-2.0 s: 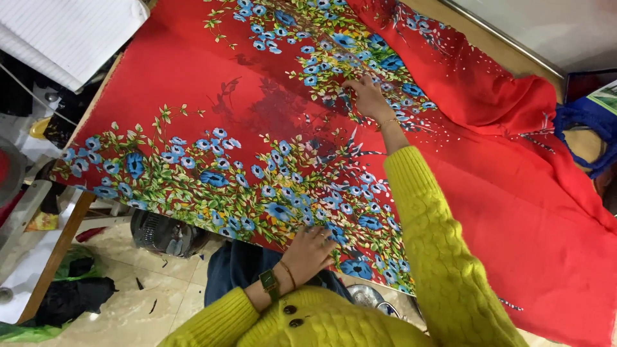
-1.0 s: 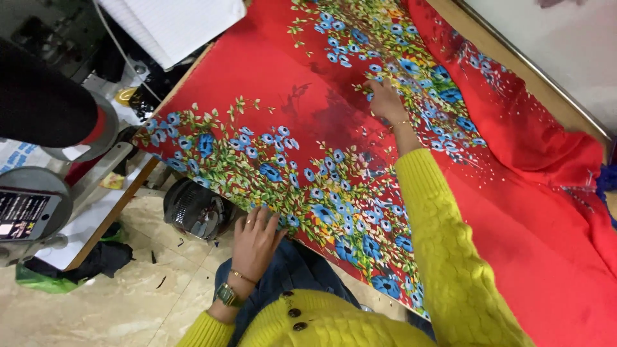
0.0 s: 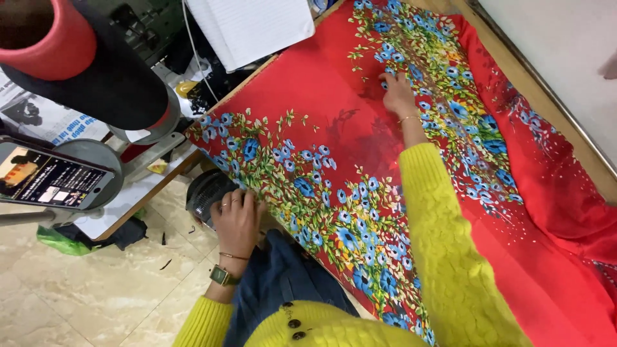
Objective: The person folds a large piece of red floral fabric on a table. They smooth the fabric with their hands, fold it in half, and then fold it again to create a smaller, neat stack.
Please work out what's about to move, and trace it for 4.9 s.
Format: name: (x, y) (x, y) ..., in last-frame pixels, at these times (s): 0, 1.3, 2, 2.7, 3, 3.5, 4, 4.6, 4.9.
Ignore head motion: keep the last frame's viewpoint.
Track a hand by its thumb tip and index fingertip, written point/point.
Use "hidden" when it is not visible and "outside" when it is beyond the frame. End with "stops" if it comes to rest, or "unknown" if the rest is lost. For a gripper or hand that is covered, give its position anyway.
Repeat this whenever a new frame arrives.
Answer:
red floral fabric: (400, 173) (384, 163) (422, 201) (455, 224) (474, 244) (455, 236) (444, 235) stops
left hand: (266, 202)/(251, 196) (246, 156)/(231, 147) (340, 250)/(339, 235) (381, 312)/(392, 299) (424, 331)/(431, 314) (435, 323)/(439, 307) outside/(418, 334) outside outside
right hand: (389, 93)/(378, 77) (357, 68)/(343, 50) (353, 264)/(356, 242) (410, 334)/(417, 315) (463, 326)/(472, 314) (498, 215)/(489, 200) (504, 214)/(490, 197) (518, 223)/(503, 203) (531, 255)/(520, 234)

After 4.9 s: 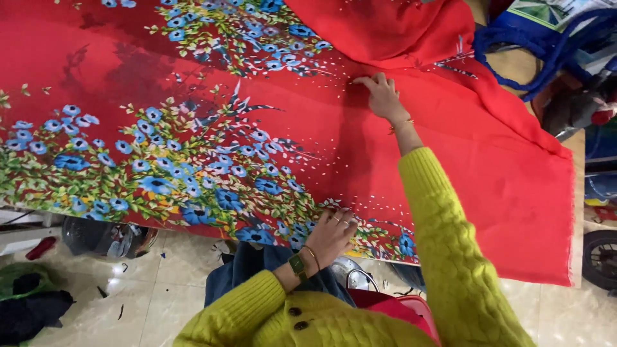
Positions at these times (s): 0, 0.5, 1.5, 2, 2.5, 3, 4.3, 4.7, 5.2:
red floral fabric: (280, 120) (282, 120) (267, 129) (264, 136) (284, 147) (300, 146) (350, 156) (346, 153) (353, 152)
left hand: (354, 244)/(355, 225) (360, 248)/(364, 231) (314, 241)/(310, 223) (292, 258)/(288, 241) (298, 238)/(296, 225) (363, 261)/(369, 241) (431, 268)/(435, 250) (421, 261)/(418, 240) (405, 250)/(400, 231)
right hand: (373, 95)/(355, 81) (381, 88)/(357, 69) (338, 90)/(322, 76) (355, 114)/(342, 95) (409, 221)/(397, 202) (409, 177)/(401, 161) (452, 126)/(427, 106) (440, 116)/(417, 97) (440, 113)/(421, 94)

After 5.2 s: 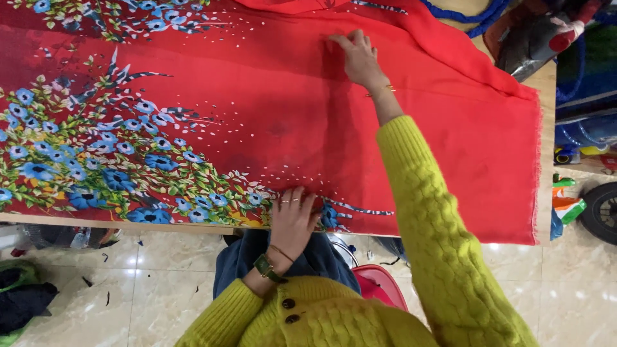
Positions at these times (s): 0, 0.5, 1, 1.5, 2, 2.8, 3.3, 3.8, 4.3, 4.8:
red floral fabric: (251, 111) (285, 118) (291, 118) (291, 110) (302, 104) (339, 82) (355, 70) (364, 71) (363, 72) (376, 78)
left hand: (319, 214)/(313, 194) (347, 208)/(349, 191) (394, 227)/(397, 208) (405, 228)/(411, 209) (431, 247)/(433, 232) (432, 80)/(458, 81) (446, 76)/(464, 73) (450, 82)/(476, 83) (451, 84)/(481, 84) (461, 108)/(484, 94)
right hand: (355, 56)/(330, 36) (457, 95)/(435, 80) (430, 88)/(399, 70) (443, 78)/(417, 63) (458, 78)/(431, 61) (461, 195)/(451, 178) (478, 220)/(469, 200) (501, 239)/(484, 207) (512, 233)/(507, 205) (512, 231)/(526, 207)

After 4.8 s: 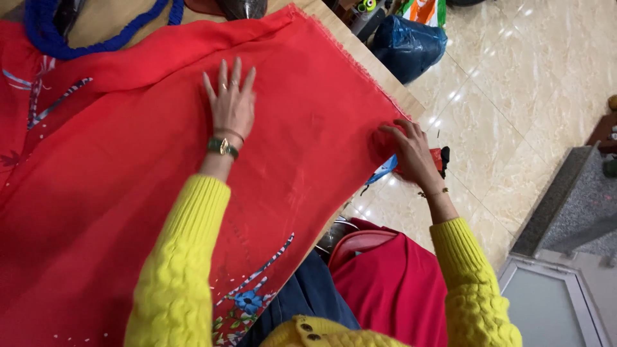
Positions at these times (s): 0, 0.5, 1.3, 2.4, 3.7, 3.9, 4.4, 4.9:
red floral fabric: (149, 173) (168, 184) (163, 187) (156, 198) (176, 174) (174, 173) (163, 182) (172, 165)
left hand: (253, 96)/(254, 68) (199, 116)/(195, 93) (324, 204)/(329, 179) (336, 211)/(339, 183) (343, 207)/(347, 178) (343, 207)/(346, 177) (343, 207)/(346, 179) (254, 78)/(265, 56)
right hand: (391, 151)/(380, 126) (322, 207)/(309, 206) (402, 165)/(405, 147) (381, 177)/(389, 158) (328, 100)/(335, 74) (327, 100)/(334, 74) (344, 98)/(346, 76) (340, 120)/(347, 106)

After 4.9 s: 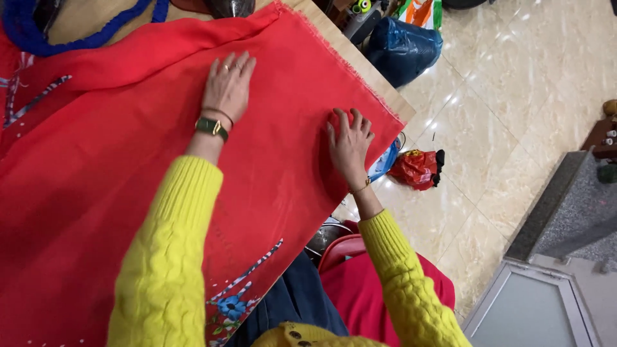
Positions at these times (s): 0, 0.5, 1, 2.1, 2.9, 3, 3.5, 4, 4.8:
red floral fabric: (154, 169) (159, 163) (167, 164) (161, 174) (160, 167) (160, 170) (134, 188) (109, 215) (101, 249)
left hand: (242, 80)/(253, 58) (240, 62)/(254, 43) (241, 67)/(255, 46) (352, 172)/(354, 142) (353, 173)/(356, 142) (352, 172)/(354, 144) (350, 169)/(352, 138) (283, 156)/(267, 128) (280, 222)/(264, 193)
right hand: (329, 124)/(337, 110) (342, 122)/(351, 111) (344, 128)/(350, 116) (373, 115)/(373, 94) (335, 101)/(332, 78) (326, 95)/(323, 70) (305, 72)/(305, 46) (296, 128)/(297, 101) (290, 150)/(293, 119)

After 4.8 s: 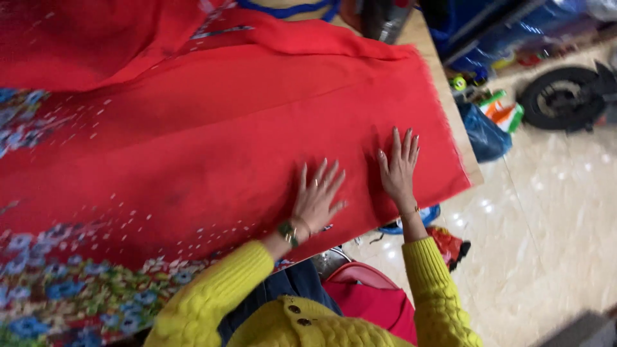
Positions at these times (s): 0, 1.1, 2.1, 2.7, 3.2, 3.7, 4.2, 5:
red floral fabric: (207, 149) (162, 204) (124, 219) (126, 210) (123, 210) (129, 231) (151, 217) (139, 211)
left hand: (346, 201)/(346, 172) outside/(208, 335) (244, 289)/(232, 275) (267, 277)/(257, 263) (277, 293)/(273, 280) (141, 336)/(133, 325) (217, 249)/(221, 224) (231, 250)/(229, 219)
right hand: (380, 151)/(395, 128) (181, 118)/(160, 118) (189, 103)/(158, 101) (209, 109)/(178, 109) (209, 99)/(182, 95) (270, 151)/(252, 134) (308, 221)/(302, 202) (286, 233)/(283, 210)

